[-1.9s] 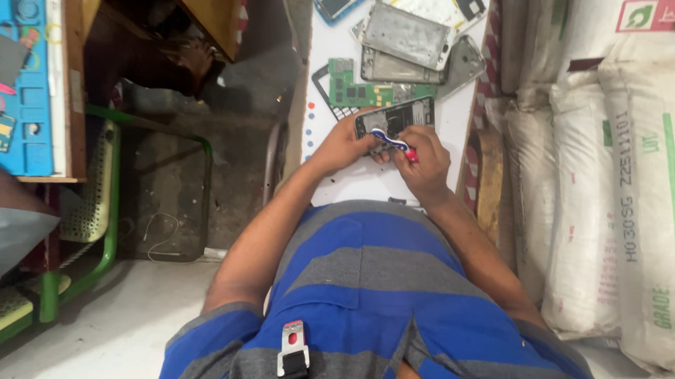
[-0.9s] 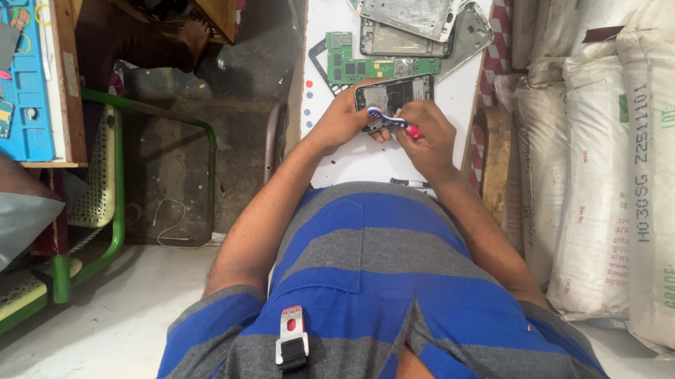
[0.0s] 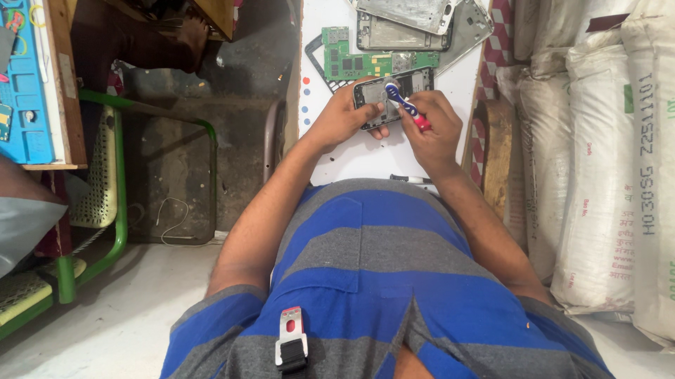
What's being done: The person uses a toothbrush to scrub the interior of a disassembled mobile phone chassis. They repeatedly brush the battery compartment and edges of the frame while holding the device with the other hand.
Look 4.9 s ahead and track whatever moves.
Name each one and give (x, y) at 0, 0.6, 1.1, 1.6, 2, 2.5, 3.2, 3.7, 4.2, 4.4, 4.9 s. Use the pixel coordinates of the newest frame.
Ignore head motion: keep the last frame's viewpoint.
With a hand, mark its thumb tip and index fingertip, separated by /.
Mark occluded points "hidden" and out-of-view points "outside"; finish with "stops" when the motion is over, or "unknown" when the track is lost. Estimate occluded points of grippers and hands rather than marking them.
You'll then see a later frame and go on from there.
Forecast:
black phone chassis: (394, 97) (393, 96) (393, 92) (393, 101) (394, 99) (394, 99) (388, 106) (388, 108) (399, 105) (397, 99) (374, 80)
blue and red toothbrush: (407, 106) (411, 102) (410, 103) (404, 119) (398, 121) (391, 121) (388, 131) (374, 145) (376, 147) (386, 146) (455, 117)
left hand: (382, 106)/(391, 87) (382, 106)/(389, 86) (381, 110)/(385, 88) (383, 117)/(390, 96) (385, 121)/(388, 101) (382, 119)/(388, 95) (391, 145)/(382, 67) (383, 138)/(388, 85) (384, 127)/(385, 114) (381, 120)/(381, 109) (358, 96)/(366, 97)
right hand: (401, 110)/(407, 105) (402, 108)/(404, 103) (398, 110)/(401, 100) (397, 122)/(403, 115) (396, 124)/(399, 115) (398, 125)/(396, 114) (391, 127)/(391, 121) (394, 138)/(388, 132) (393, 139)/(384, 133) (394, 137)/(390, 133) (431, 113)/(428, 104)

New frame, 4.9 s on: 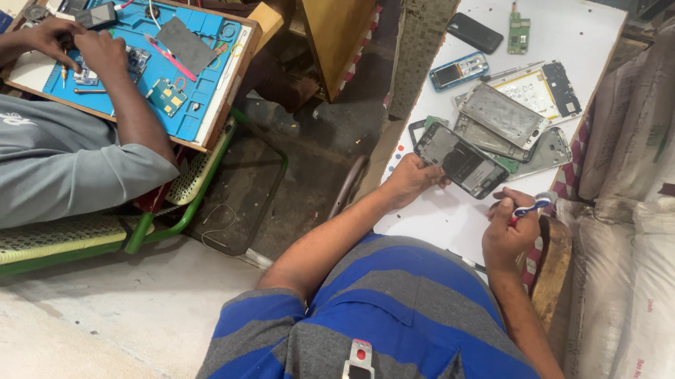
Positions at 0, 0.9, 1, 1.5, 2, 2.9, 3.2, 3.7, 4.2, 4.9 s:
black phone chassis: (461, 160) (467, 175) (467, 175) (466, 174) (467, 176) (458, 165) (452, 159) (455, 160) (457, 163) (463, 184)
blue and red toothbrush: (526, 211) (516, 202) (516, 203) (515, 202) (518, 201) (526, 196) (517, 193) (512, 194) (507, 209) (469, 204)
left hand: (443, 168)/(448, 170) (454, 182)/(455, 179) (454, 182)/(455, 180) (452, 183)/(456, 175) (452, 188)/(459, 172) (444, 183)/(452, 182) (443, 172)/(451, 164) (445, 171)/(454, 165) (450, 179)/(455, 173) (458, 210)/(479, 160)
right hand: (506, 200)/(504, 193) (495, 198)/(497, 189) (495, 197)/(497, 189) (495, 198)/(496, 190) (497, 196)/(499, 188) (501, 196)/(504, 181) (496, 192)/(498, 183) (495, 193)/(496, 183) (492, 197)/(494, 189) (457, 198)/(471, 190)

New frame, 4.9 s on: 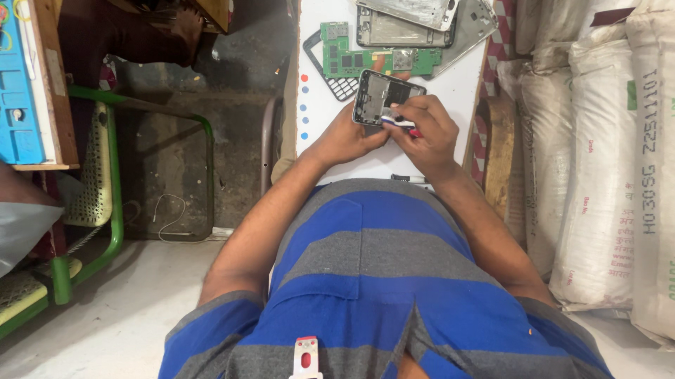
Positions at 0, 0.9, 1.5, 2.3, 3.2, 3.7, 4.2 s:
blue and red toothbrush: (401, 124) (417, 120) (397, 145) (388, 144) (429, 118) (400, 128) (396, 132)
left hand: (394, 133)/(396, 67) (396, 134)/(385, 69) (392, 134)/(386, 66) (386, 130)/(383, 78) (365, 104)/(368, 77) (368, 104)/(381, 90) (368, 104)/(378, 105)
right hand: (386, 122)/(398, 108) (403, 116)/(400, 110) (393, 135)/(385, 116) (390, 139)/(377, 117) (413, 113)/(411, 100) (387, 129)/(398, 129) (386, 134)/(391, 127)

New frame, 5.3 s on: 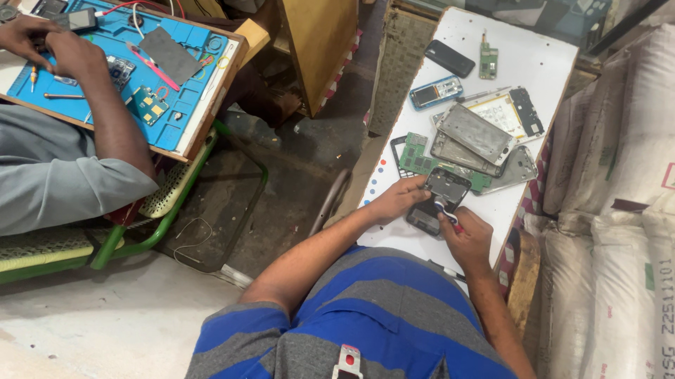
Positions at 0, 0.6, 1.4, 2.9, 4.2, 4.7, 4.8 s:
blue and red toothbrush: (448, 216) (449, 214) (453, 217) (461, 196) (466, 200) stops
left hand: (428, 194)/(437, 193) (423, 195)/(438, 186) (425, 194)/(419, 197) (428, 200)/(435, 196) (425, 201)/(429, 202) stops
right hand: (439, 213)/(449, 217) (441, 213)/(452, 220) (441, 213)/(451, 217) (456, 207)/(465, 189) (468, 208)/(473, 198) stops

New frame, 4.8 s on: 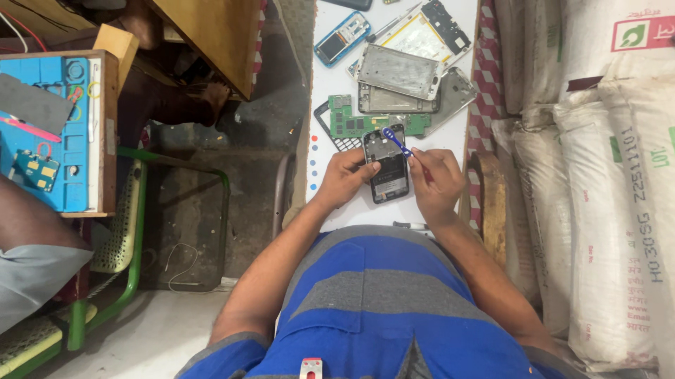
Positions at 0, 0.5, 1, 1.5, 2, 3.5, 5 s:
blue and red toothbrush: (406, 152) (409, 153) (410, 151) (382, 164) (392, 155) (401, 156) (399, 165)
left hand: (377, 166)/(380, 164) (378, 166)/(380, 164) (366, 158)/(373, 152) (364, 153)/(371, 154) (366, 157)/(373, 151) (373, 160)/(371, 147) (383, 170)/(379, 160)
right hand: (410, 158)/(414, 149) (404, 158)/(411, 152) (406, 160)/(411, 150) (387, 174)/(385, 159) (394, 169)/(394, 152) (402, 161)/(400, 144) (404, 174)/(404, 157)

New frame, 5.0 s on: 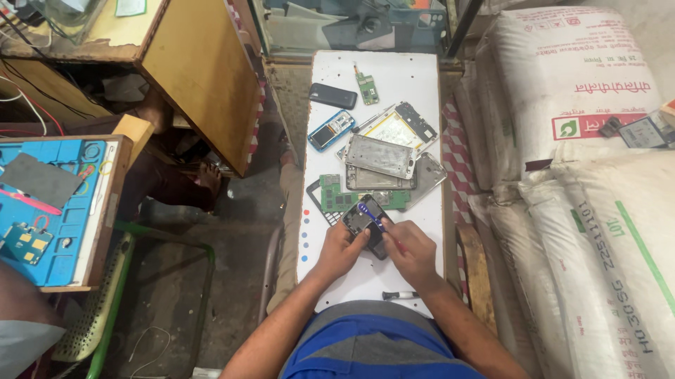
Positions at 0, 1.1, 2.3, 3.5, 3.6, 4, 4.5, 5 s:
blue and red toothbrush: (381, 225) (376, 224) (377, 227) (365, 231) (377, 220) (365, 235) (374, 227) (374, 230)
right hand: (386, 234)/(385, 218) (382, 233)/(381, 219) (381, 232)/(379, 218) (374, 235)/(372, 222) (376, 228)/(375, 214) (372, 245)/(370, 231) (378, 234)/(378, 221) (377, 237)/(378, 225)

